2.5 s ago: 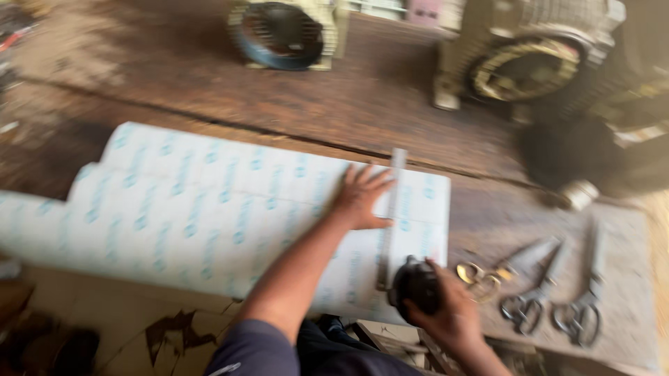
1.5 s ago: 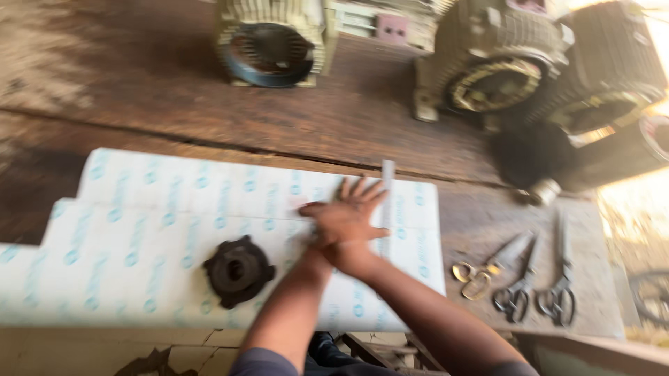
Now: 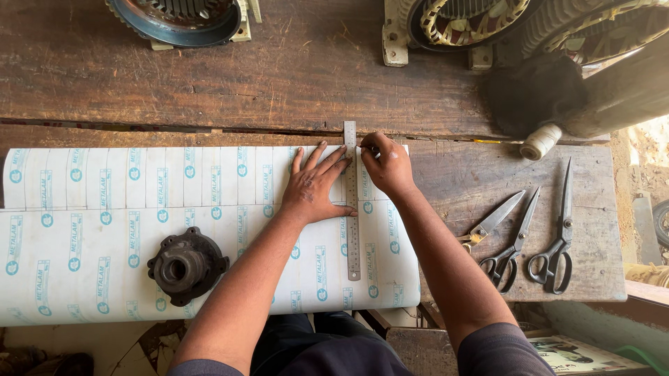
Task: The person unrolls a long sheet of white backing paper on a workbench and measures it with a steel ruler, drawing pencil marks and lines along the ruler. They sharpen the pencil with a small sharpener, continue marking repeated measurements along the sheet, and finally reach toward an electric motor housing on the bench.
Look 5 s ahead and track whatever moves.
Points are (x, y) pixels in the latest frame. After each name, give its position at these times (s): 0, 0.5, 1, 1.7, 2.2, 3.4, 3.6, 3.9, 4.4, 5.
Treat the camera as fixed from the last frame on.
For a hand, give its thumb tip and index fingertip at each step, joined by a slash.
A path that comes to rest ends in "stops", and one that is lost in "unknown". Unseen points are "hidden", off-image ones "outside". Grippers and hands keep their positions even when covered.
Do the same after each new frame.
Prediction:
steel ruler: (352, 201) (351, 201) (353, 201) (366, 202) (366, 202) (367, 201) (370, 200) (384, 202) stops
short red pencil: (367, 148) (372, 190) (386, 165) (384, 149) (383, 149) (385, 196) (404, 164) (407, 149) (399, 149) (396, 148)
left hand: (354, 222)/(346, 161) (352, 221)/(350, 159) (356, 221)/(350, 158) (371, 221)/(360, 161) (370, 220)/(359, 161) (366, 218)/(363, 159) (376, 217)/(366, 157) (388, 219)/(378, 159) stops
right hand: (366, 150)/(366, 144) (370, 191)/(366, 188) (388, 165)/(384, 160) (382, 148)/(382, 141) (382, 151)/(380, 144) (388, 194)/(381, 192) (406, 165)/(403, 159) (406, 148)/(404, 140) (397, 150)/(396, 143) (396, 150)/(393, 144)

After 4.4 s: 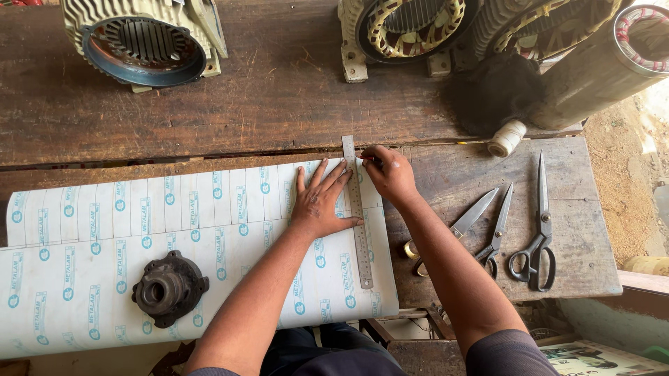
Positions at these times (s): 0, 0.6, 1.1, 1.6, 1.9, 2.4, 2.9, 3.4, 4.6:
steel ruler: (358, 212) (356, 211) (358, 211) (369, 210) (373, 209) (372, 209) (370, 209) (371, 208) (307, 224)
short red pencil: (367, 159) (363, 159) (371, 204) (392, 166) (383, 158) (379, 158) (376, 155) (385, 202) (330, 257)
left hand: (364, 229)/(348, 169) (363, 228)/(346, 172) (359, 228)/(349, 171) (373, 225)/(361, 166) (377, 224)/(363, 167) (373, 223)/(361, 170) (374, 223)/(360, 169) (372, 225)/(364, 168) (295, 232)/(283, 201)
right hand: (365, 160)/(364, 153) (363, 160)/(361, 155) (372, 203)/(371, 201) (391, 167)/(390, 159) (384, 160)/(382, 151) (379, 162)/(378, 154) (380, 162)/(377, 155) (388, 205)/(387, 199) (332, 279)/(326, 264)

